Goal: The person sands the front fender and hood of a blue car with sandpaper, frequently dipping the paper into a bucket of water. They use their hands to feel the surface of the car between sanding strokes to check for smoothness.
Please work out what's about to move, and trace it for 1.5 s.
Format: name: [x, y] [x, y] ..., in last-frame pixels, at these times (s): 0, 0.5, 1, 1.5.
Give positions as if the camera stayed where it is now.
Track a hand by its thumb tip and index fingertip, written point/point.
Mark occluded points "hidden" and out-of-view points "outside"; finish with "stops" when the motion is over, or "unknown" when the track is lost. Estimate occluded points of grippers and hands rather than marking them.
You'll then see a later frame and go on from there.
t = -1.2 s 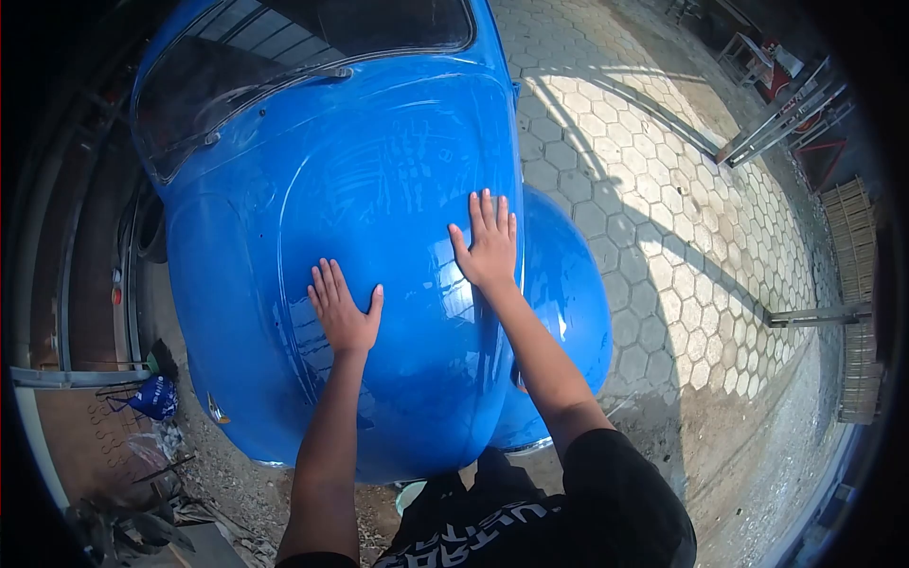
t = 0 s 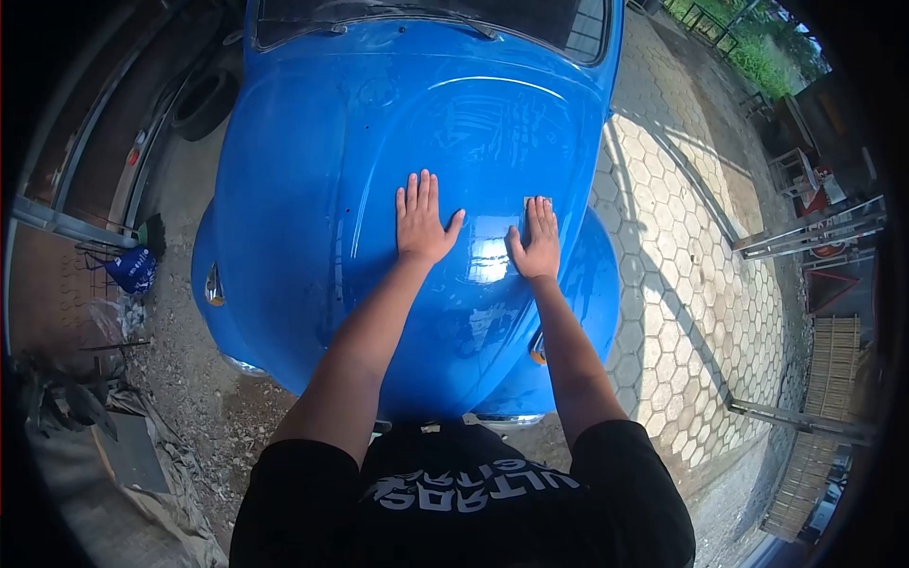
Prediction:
left hand: [459, 211]/[429, 176] [430, 190]/[414, 158] stops

